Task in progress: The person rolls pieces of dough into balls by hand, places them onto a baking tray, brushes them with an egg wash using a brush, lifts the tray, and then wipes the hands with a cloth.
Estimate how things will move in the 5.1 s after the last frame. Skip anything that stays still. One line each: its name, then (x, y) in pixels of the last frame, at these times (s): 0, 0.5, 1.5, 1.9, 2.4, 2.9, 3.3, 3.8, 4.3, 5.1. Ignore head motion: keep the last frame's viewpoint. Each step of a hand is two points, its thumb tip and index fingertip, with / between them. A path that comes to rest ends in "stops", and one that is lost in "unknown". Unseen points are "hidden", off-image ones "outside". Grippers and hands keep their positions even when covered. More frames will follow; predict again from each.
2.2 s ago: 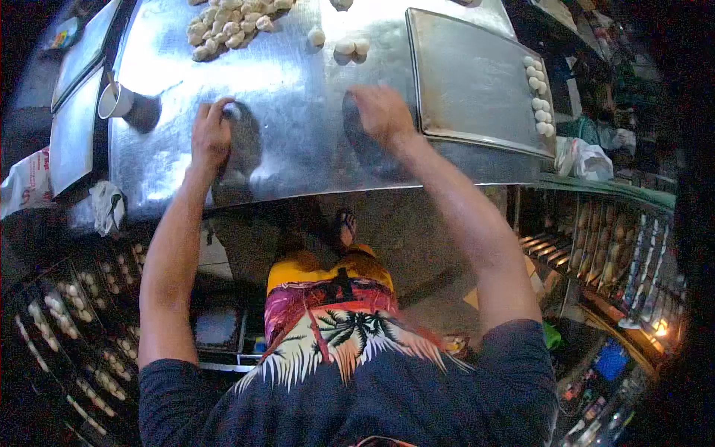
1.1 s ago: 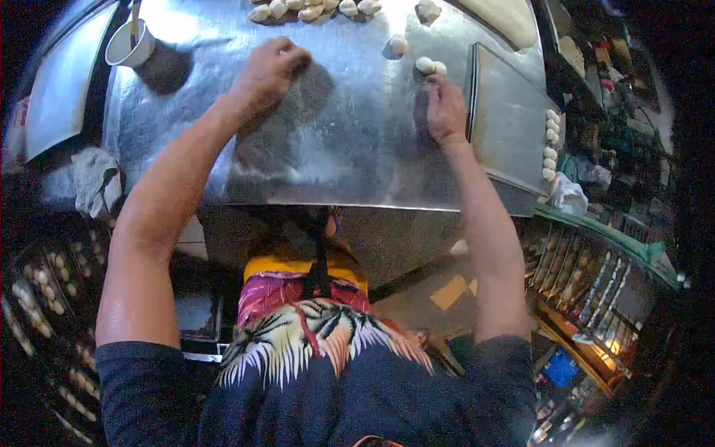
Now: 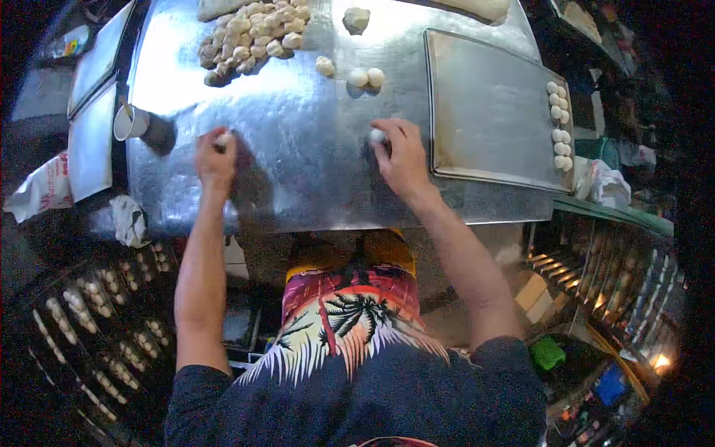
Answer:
small dough ball: (359, 77) (359, 77) (359, 77) (359, 77) (359, 77) (359, 77) (359, 77) (359, 77) (361, 76) (527, 75)
small dough ball: (375, 77) (375, 77) (375, 77) (375, 77) (375, 77) (375, 77) (375, 77) (375, 77) (374, 74) (539, 77)
small dough ball: (223, 140) (365, 90) (364, 92) (364, 92) (364, 92) (364, 92) (364, 92) (364, 92) (364, 89) (531, 85)
small dough ball: (378, 136) (379, 90) stops
small dough ball: hidden hidden hidden hidden hidden hidden (217, 146) (364, 107) hidden hidden
small dough ball: hidden hidden hidden hidden hidden hidden (395, 151) (388, 106) hidden hidden
left hand: (232, 135)/(222, 129) (366, 99)/(367, 73) (281, 148)/(297, 131) (281, 138)/(291, 127) (239, 126)/(246, 117) (247, 137)/(253, 125) (227, 143)/(217, 137) (374, 118)/(374, 91) (328, 79)/(315, 53) (340, 90)/(332, 67)
right hand: (376, 140)/(379, 120) (380, 99)/(388, 71) (359, 144)/(355, 136) (362, 145)/(356, 133) (376, 141)/(373, 131) (359, 150)/(352, 138) (391, 158)/(394, 143) (390, 120)/(398, 92) (351, 89)/(379, 67) (528, 78)/(535, 71)

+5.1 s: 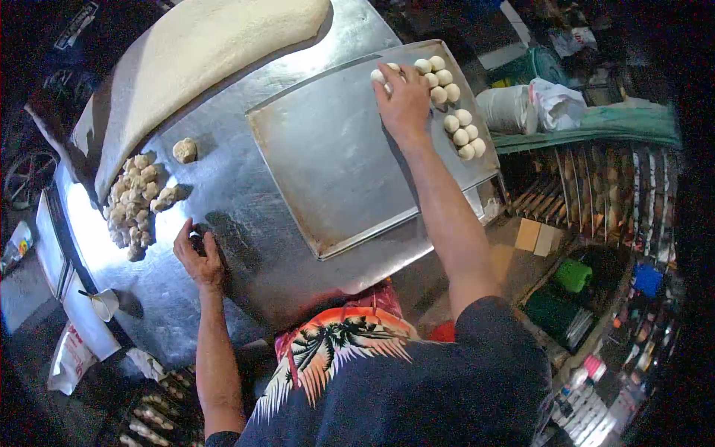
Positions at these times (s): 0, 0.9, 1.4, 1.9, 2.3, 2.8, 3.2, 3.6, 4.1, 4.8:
small dough ball: hidden hidden hidden hidden hidden hidden hidden hidden (165, 284) (212, 208)
small dough ball: hidden (216, 226) hidden hidden hidden hidden hidden hidden (234, 219) (223, 200)
left hand: (207, 233)/(189, 220) (150, 223)/(143, 218) (197, 296)/(190, 284) (182, 291)/(170, 278) (169, 286)/(168, 277) (177, 306)/(178, 298) (170, 300)/(169, 293) (165, 294)/(161, 286) (166, 286)/(158, 282) (154, 253)/(143, 250)
right hand: (377, 84)/(383, 66) (207, 239)/(208, 225) (226, 259)/(222, 250) (236, 233)/(228, 225) (227, 232)/(222, 222) (235, 262)/(227, 253) (225, 254)/(215, 248) (219, 249)/(202, 249) (233, 234)/(222, 220) (221, 215)/(205, 205)

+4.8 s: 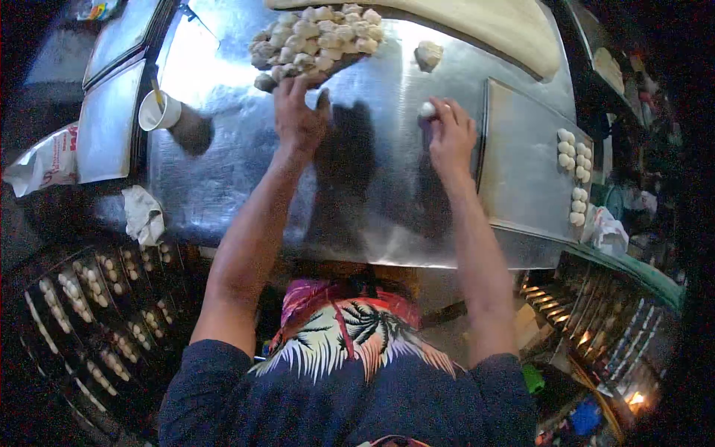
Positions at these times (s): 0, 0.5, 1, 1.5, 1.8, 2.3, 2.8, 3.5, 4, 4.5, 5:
small dough ball: hidden (281, 112) hidden hidden hidden hidden hidden (429, 123) stops
small dough ball: hidden (302, 28) hidden hidden hidden hidden hidden (442, 123) stops
left hand: (326, 91)/(319, 77) (280, 121)/(269, 109) (320, 205)/(330, 183) (325, 177)/(333, 162) (295, 185)/(296, 170) (292, 150)/(303, 140) (265, 142)/(262, 133) (431, 133)/(435, 114) (333, 117)/(328, 110) (267, 189)/(269, 180) (282, 177)/(289, 166)
right hand: (435, 122)/(434, 103) (297, 30)/(301, 17) (413, 229)/(405, 213) (411, 168)/(407, 152) (417, 181)/(415, 166) (431, 142)/(427, 128) (427, 155)/(430, 142) (444, 132)/(460, 103) (334, 121)/(344, 101) (437, 225)/(436, 216) (426, 209)/(426, 200)

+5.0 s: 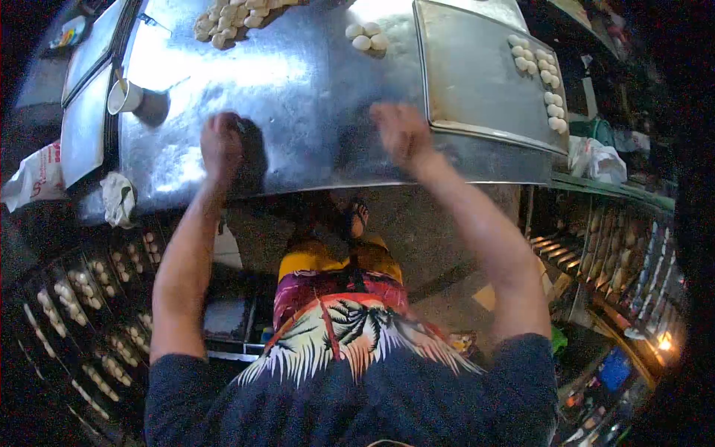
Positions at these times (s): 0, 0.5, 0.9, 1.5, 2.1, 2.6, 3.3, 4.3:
small dough ball: (354, 31) (354, 31) (354, 31) (354, 31) (354, 31) (354, 31) (355, 30) (483, 26)
small dough ball: (371, 29) (371, 29) (371, 29) (371, 29) (371, 29) (371, 29) (370, 25) (495, 29)
small dough ball: (361, 42) (361, 42) (361, 42) (361, 42) (361, 42) (361, 42) (362, 41) (487, 36)
small dough ball: (379, 41) (379, 41) (379, 41) (379, 41) (379, 41) (379, 41) (376, 36) (499, 40)
small dough ball: hidden hidden hidden hidden (199, 113) (361, 62) hidden (491, 48)
small dough ball: hidden hidden hidden hidden (383, 97) (388, 51) hidden (503, 53)
left hand: (234, 128)/(239, 116) (236, 126)/(242, 115) (229, 123)/(238, 113) (216, 91)/(225, 81) (208, 115)/(200, 107) (376, 64)/(374, 43) (339, 19)/(338, 11) (281, 60)/(270, 52)
right hand: (376, 121)/(375, 114) (342, 127)/(337, 118) (347, 112)/(344, 104) (369, 74)/(363, 63) (381, 97)/(382, 80) (394, 63)/(396, 30) (359, 39)/(376, 16) (445, 12)/(451, 5)

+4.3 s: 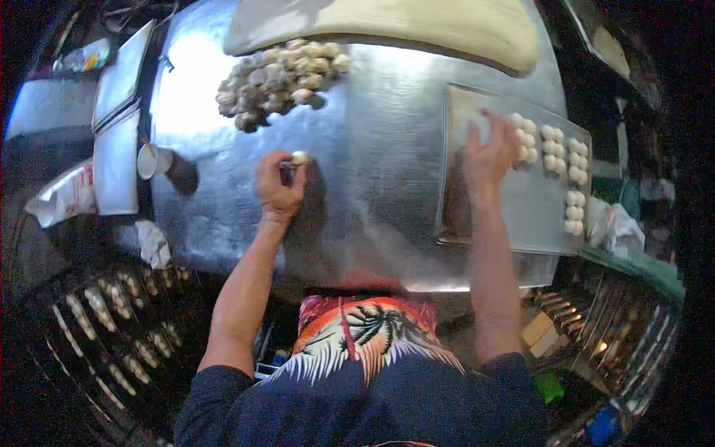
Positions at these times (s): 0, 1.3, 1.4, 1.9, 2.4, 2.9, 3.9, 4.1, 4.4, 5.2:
small dough ball: (298, 159) hidden hidden hidden hidden hidden (366, 140) stops
small dough ball: hidden hidden hidden hidden hidden hidden (329, 108) (329, 109) (297, 152) hidden
left hand: (301, 166)/(289, 157) (264, 199)/(275, 188) (253, 195)/(257, 186) (243, 213)/(250, 203) (255, 209)/(260, 200) (247, 180)/(255, 173) (372, 151)/(367, 120) (340, 122)/(324, 105) (304, 153)/(292, 138) (253, 218)/(260, 210)
right hand: (473, 122)/(482, 113) (355, 220)/(347, 208) (380, 207)/(374, 198) (367, 229)/(364, 213) (353, 194)/(345, 180) (367, 150)/(358, 142) (389, 145)/(375, 121) (376, 130)/(376, 111) (327, 98)/(330, 87) (369, 233)/(367, 222)

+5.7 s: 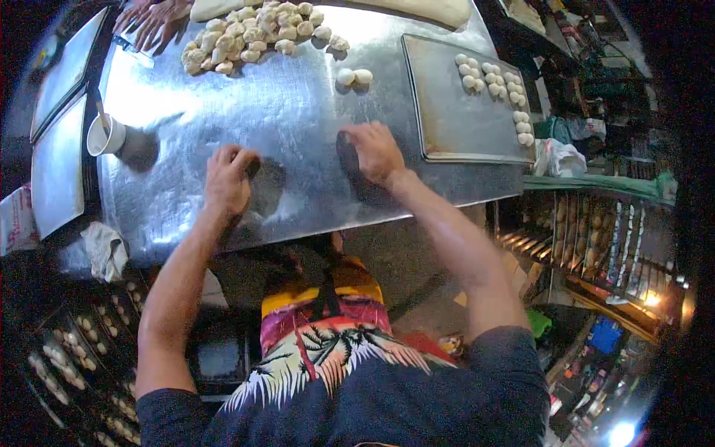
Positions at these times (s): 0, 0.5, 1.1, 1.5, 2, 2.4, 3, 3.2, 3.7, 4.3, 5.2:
small dough ball: hidden hidden (198, 164) (353, 91) stops
small dough ball: hidden hidden (385, 132) (374, 88) stops
small dough ball: hidden hidden hidden hidden hidden (265, 90) hidden hidden hidden hidden (365, 103)
small dough ball: hidden hidden hidden hidden hidden (372, 81) hidden hidden hidden hidden (379, 101)
left hand: (239, 168)/(253, 154) (229, 140)/(236, 128) (203, 157)/(198, 152) (359, 98)/(357, 81) (342, 74)/(335, 58) (266, 90)/(263, 83) (234, 214)/(241, 194) (243, 161)/(260, 141) (221, 148)/(235, 132) (216, 164)/(222, 148) (365, 111)/(365, 86)
right hand: (355, 140)/(344, 130) (360, 114)/(352, 103) (380, 135)/(381, 121) (383, 94)/(381, 75) (368, 68)/(370, 60) (362, 81)/(370, 71) (389, 197)/(385, 185) (355, 153)/(351, 140) (370, 135)/(365, 126) (359, 153)/(353, 142) (381, 111)/(384, 92)

